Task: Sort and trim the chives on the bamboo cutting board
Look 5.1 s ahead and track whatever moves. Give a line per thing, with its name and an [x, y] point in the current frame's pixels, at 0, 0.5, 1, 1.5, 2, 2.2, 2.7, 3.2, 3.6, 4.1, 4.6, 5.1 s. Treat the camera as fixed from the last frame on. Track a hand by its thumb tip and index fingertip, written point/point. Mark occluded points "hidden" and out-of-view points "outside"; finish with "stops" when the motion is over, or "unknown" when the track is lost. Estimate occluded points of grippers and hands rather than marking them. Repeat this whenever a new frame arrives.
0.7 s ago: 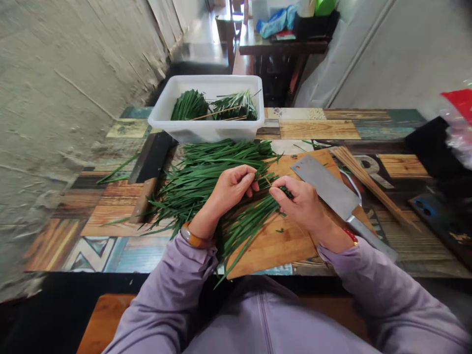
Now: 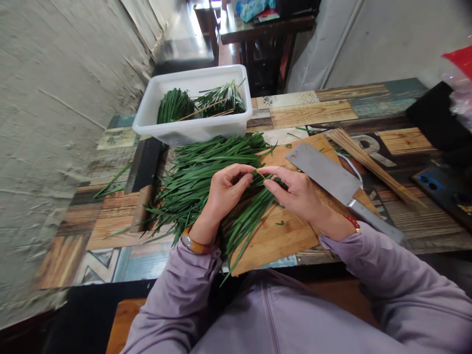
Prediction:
thin bamboo skewer: [287, 203] [285, 203] [284, 204] [283, 203] [283, 202] [283, 202] [282, 201] [282, 203] [282, 205] [287, 213] hidden hidden
single chive leaf: [255, 173] [251, 186] [252, 174] [253, 173] [253, 173] [252, 174] [254, 175] [257, 177] [258, 179] hidden hidden hidden
left hand: [253, 177]/[256, 174] [249, 174]/[250, 177] [252, 175]/[252, 177] [250, 175]/[253, 177] [249, 175]/[254, 178] [249, 176]/[254, 178] [251, 176]/[257, 179] [254, 181]/[260, 182] [253, 182]/[261, 183] [255, 188]/[256, 186] [244, 178]/[244, 178] [248, 177]/[248, 178]
right hand: [265, 182]/[255, 174] [266, 182]/[256, 176] [264, 183]/[254, 177] [264, 183]/[253, 175] [264, 183]/[253, 176] [264, 183]/[253, 176] [266, 183]/[260, 158] [265, 185]/[263, 175] [265, 185]/[267, 183] [264, 188]/[263, 185] [264, 186]/[261, 183] [265, 185]/[259, 180]

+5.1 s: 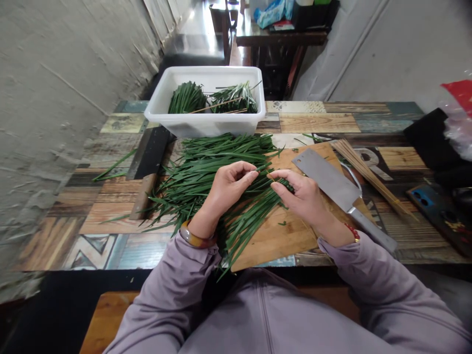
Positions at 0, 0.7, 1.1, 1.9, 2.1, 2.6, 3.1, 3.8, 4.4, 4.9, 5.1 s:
single chive leaf: [262, 174] [261, 174] [262, 173] [263, 173] [263, 173] [263, 172] [263, 174] [269, 181] hidden hidden hidden
single chive leaf: hidden hidden hidden hidden hidden hidden hidden hidden [248, 179] [211, 167] [198, 157]
left hand: [258, 174]/[257, 176] [258, 175]/[259, 176] [258, 177]/[261, 177] [259, 176]/[263, 177] [259, 175]/[264, 176] [258, 175]/[264, 175] [259, 177]/[265, 177] [268, 185]/[272, 188] [237, 173]/[247, 172] [216, 151]/[219, 151] [193, 143]/[192, 145]
right hand: [273, 184]/[267, 178] [272, 185]/[265, 179] [272, 185]/[264, 176] [272, 185]/[262, 174] [272, 185]/[262, 174] [272, 185]/[268, 163] [272, 185]/[266, 172] [271, 184]/[273, 180] [272, 183]/[274, 181] [271, 184]/[270, 180] [271, 184]/[267, 180]

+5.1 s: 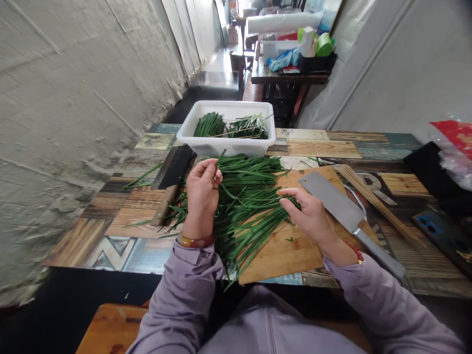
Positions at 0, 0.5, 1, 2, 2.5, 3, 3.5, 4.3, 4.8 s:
single chive leaf: [220, 171] [247, 177] [260, 185] [272, 192] [269, 184] [272, 190] stops
left hand: [218, 160]/[216, 162] [253, 178]/[251, 164] [264, 192]/[262, 187] [278, 200]/[276, 205] [266, 186]/[271, 186] [270, 193]/[274, 195] [270, 189]/[271, 193] stops

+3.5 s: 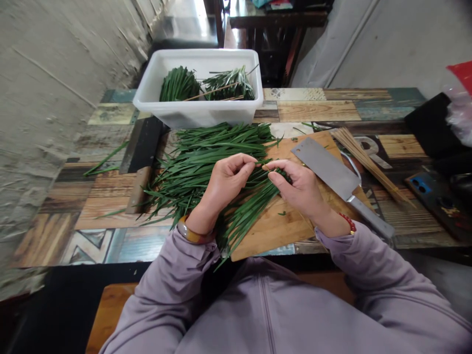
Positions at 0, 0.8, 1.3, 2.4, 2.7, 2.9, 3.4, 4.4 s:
thin bamboo skewer: hidden hidden hidden hidden [285, 195] [285, 195] [287, 196] [301, 216]
right hand: [269, 173]/[263, 170] [268, 174]/[259, 167] [269, 174]/[260, 168] [268, 174]/[258, 168] [268, 174]/[262, 158] [269, 175]/[263, 152] [269, 175]/[266, 163] [269, 178]/[269, 176]

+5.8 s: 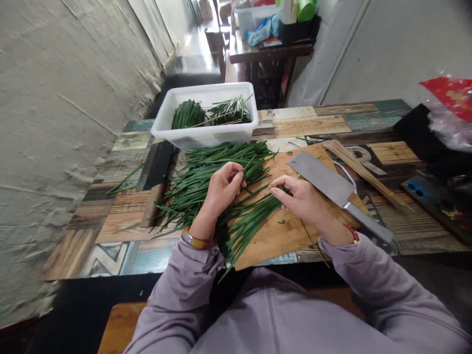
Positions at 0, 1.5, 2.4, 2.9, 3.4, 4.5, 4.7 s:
thin bamboo skewer: [302, 223] [288, 206] [284, 203] [286, 203] [285, 203] [298, 218] [300, 219]
single chive leaf: [245, 187] [253, 175] [255, 175] [256, 175] [258, 177] hidden hidden
left hand: [245, 174]/[243, 174] [248, 176]/[251, 178] [252, 179]/[254, 179] [252, 178]/[257, 178] [253, 180]/[258, 181] [251, 186]/[256, 187] [245, 181]/[249, 181]
right hand: [270, 190]/[269, 192] [263, 183]/[260, 184] [263, 182]/[255, 178] [264, 182]/[255, 178] [265, 182]/[261, 166] [265, 190]/[267, 191] [265, 188]/[267, 189]

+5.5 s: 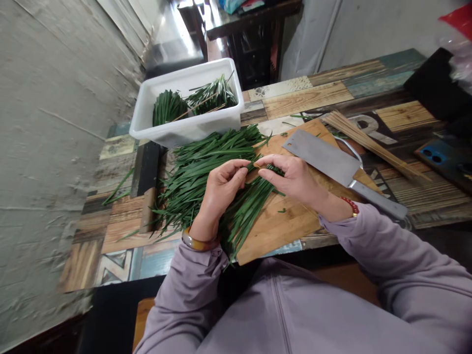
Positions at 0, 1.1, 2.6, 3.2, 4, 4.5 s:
thin bamboo skewer: [292, 198] [292, 197] [290, 200] [301, 210] [298, 207] [299, 202]
left hand: [250, 170]/[252, 167] [248, 171]/[252, 166] [252, 174]/[259, 174] [245, 174]/[250, 174] [243, 175]/[246, 173] [242, 180]/[247, 174]
right hand: [258, 172]/[253, 168] [260, 171]/[251, 169] [261, 165]/[260, 164] [263, 184]/[268, 185] [261, 176]/[265, 180] [262, 172]/[256, 170]

